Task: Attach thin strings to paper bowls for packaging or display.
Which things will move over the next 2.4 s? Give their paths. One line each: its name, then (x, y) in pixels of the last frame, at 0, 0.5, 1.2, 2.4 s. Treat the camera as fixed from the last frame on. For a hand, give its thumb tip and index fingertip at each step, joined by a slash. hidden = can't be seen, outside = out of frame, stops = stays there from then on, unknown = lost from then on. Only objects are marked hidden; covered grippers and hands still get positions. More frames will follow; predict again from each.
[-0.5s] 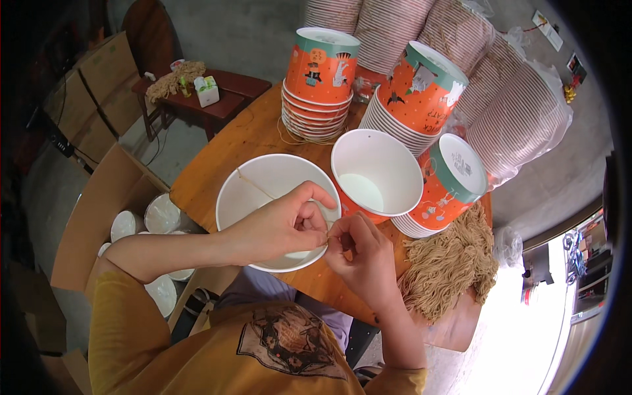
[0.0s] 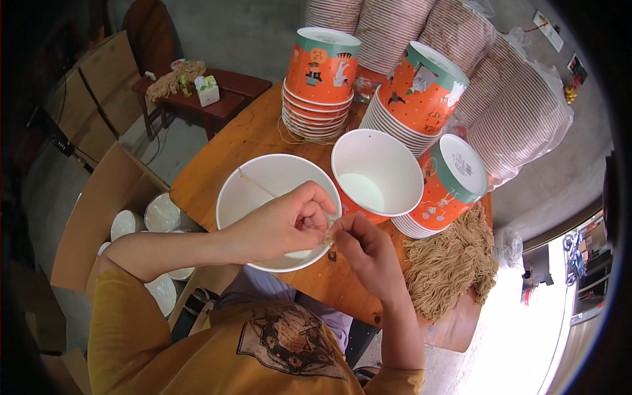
thin tan string: (271, 194) (272, 193) (276, 197) (282, 201)
left hand: (321, 240)/(329, 216) (320, 241)/(329, 216) (312, 248)/(324, 226) (316, 249)/(313, 246)
right hand: (336, 237)/(334, 236) (343, 229)/(337, 236) (333, 239)/(332, 235) (335, 254)/(340, 244)

